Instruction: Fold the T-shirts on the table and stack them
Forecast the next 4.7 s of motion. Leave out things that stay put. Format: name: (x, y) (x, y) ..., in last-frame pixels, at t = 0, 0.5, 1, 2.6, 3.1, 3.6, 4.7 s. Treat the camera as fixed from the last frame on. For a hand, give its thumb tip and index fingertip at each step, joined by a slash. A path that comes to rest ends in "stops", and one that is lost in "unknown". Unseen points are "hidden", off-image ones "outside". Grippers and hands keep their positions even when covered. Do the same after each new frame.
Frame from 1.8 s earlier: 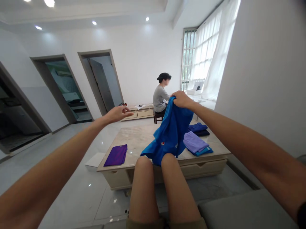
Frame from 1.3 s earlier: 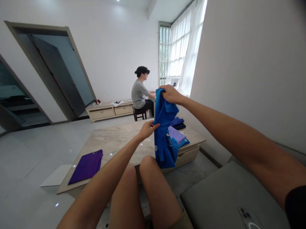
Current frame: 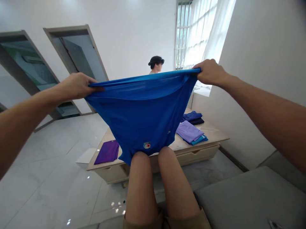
bright blue T-shirt with white print: (143, 114) (155, 129) (138, 133) (144, 125) (137, 120) (140, 98) (150, 141)
left hand: (104, 92)/(100, 94) (145, 129)/(146, 128) (148, 142)/(150, 146) (126, 125)/(123, 128) (91, 104)/(92, 104) unknown

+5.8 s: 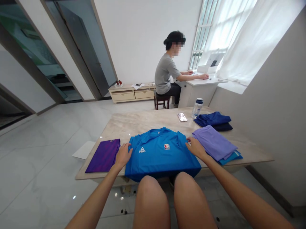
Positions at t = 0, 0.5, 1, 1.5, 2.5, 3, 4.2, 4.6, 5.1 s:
bright blue T-shirt with white print: (160, 155) (160, 154) (160, 157) (157, 158) (170, 166) (168, 175) (158, 153) (158, 154) (157, 155)
left hand: (131, 149)/(132, 146) (133, 139)/(133, 140) (126, 152)/(126, 150) (138, 147)/(137, 146) (119, 160)/(109, 163) (96, 158)/(98, 163) (134, 131)/(133, 132) (145, 150)/(142, 144) (145, 144)/(145, 139)
right hand: (186, 142)/(186, 140) (180, 133)/(180, 134) (197, 147)/(195, 145) (166, 137)/(166, 134) (215, 123)/(211, 115) (236, 138)/(226, 137) (175, 123)/(174, 122) (170, 147)/(169, 142) (166, 140)/(166, 135)

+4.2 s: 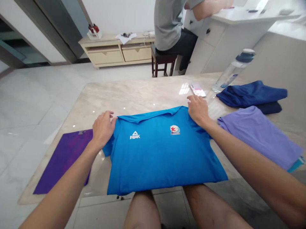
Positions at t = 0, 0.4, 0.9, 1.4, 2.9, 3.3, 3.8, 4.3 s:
left hand: (117, 117)/(116, 117) (137, 149)/(133, 137) (138, 137)/(138, 127) (139, 128)/(135, 117) (137, 166)/(135, 153) (126, 165)/(127, 154) (96, 166)/(95, 163) (90, 168)/(86, 172)
right hand: (188, 102)/(186, 100) (180, 144)/(176, 134) (172, 130)/(171, 121) (172, 122)/(172, 113) (218, 140)/(224, 134) (208, 135)/(211, 137) (190, 152)/(184, 141) (187, 155)/(182, 141)

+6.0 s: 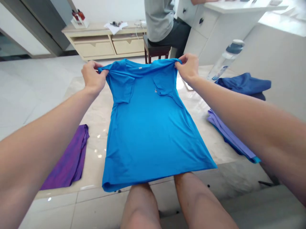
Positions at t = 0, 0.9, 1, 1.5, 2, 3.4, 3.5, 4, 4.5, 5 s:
bright blue T-shirt with white print: (151, 127) (155, 144) (157, 148) (158, 148) (158, 148) (153, 143) (152, 142) (148, 137) (148, 137) (142, 135)
right hand: (177, 60)/(176, 64) (219, 165)/(210, 162) (230, 177)/(218, 170) outside (193, 140)/(188, 139) (186, 108)/(187, 111) (187, 106)/(188, 108) (169, 138)/(167, 125) (229, 155)/(216, 149) (257, 200)/(241, 189)

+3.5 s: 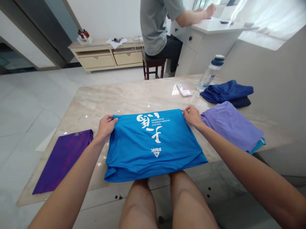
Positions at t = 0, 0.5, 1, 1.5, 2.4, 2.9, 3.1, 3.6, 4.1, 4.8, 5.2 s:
bright blue T-shirt with white print: (152, 144) (148, 139) (148, 139) (142, 138) (139, 141) (138, 143) (136, 143) (134, 142) (134, 143) (138, 132) (141, 131)
left hand: (120, 118)/(116, 118) (125, 138)/(121, 128) (152, 144)/(154, 143) (197, 151)/(187, 144) (162, 142)/(160, 140) (125, 152)/(121, 152) (110, 156)/(113, 155) (109, 136)/(109, 137) (121, 139)/(116, 143) (99, 144)/(100, 135) (108, 141)/(108, 133)
right hand: (182, 111)/(183, 112) (167, 139)/(165, 128) (218, 151)/(208, 147) (247, 191)/(234, 184) (166, 115)/(167, 115) (132, 118)/(132, 115) (124, 119)/(125, 117) (148, 132)/(148, 133) (142, 140)/(149, 138) (166, 117)/(169, 119) (168, 115)/(170, 106)

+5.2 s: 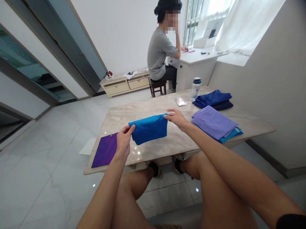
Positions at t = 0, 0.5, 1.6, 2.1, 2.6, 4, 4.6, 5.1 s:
bright blue T-shirt with white print: (150, 128) (149, 129) (155, 141) (154, 141) (162, 137) (216, 120) (216, 122) (212, 119)
left hand: (135, 125)/(133, 125) (132, 125)/(127, 130) (147, 148)/(141, 148) (151, 148)/(147, 137) (151, 141)/(148, 133) (163, 139)/(162, 135) (166, 144)/(167, 138) (184, 144)/(180, 139)
right hand: (163, 116)/(165, 111) (163, 113)/(163, 113) (161, 137)/(167, 135) (158, 136)/(161, 134) (163, 128)/(167, 128) (202, 117)/(202, 110) (199, 118)/(200, 111) (196, 139)/(187, 139)

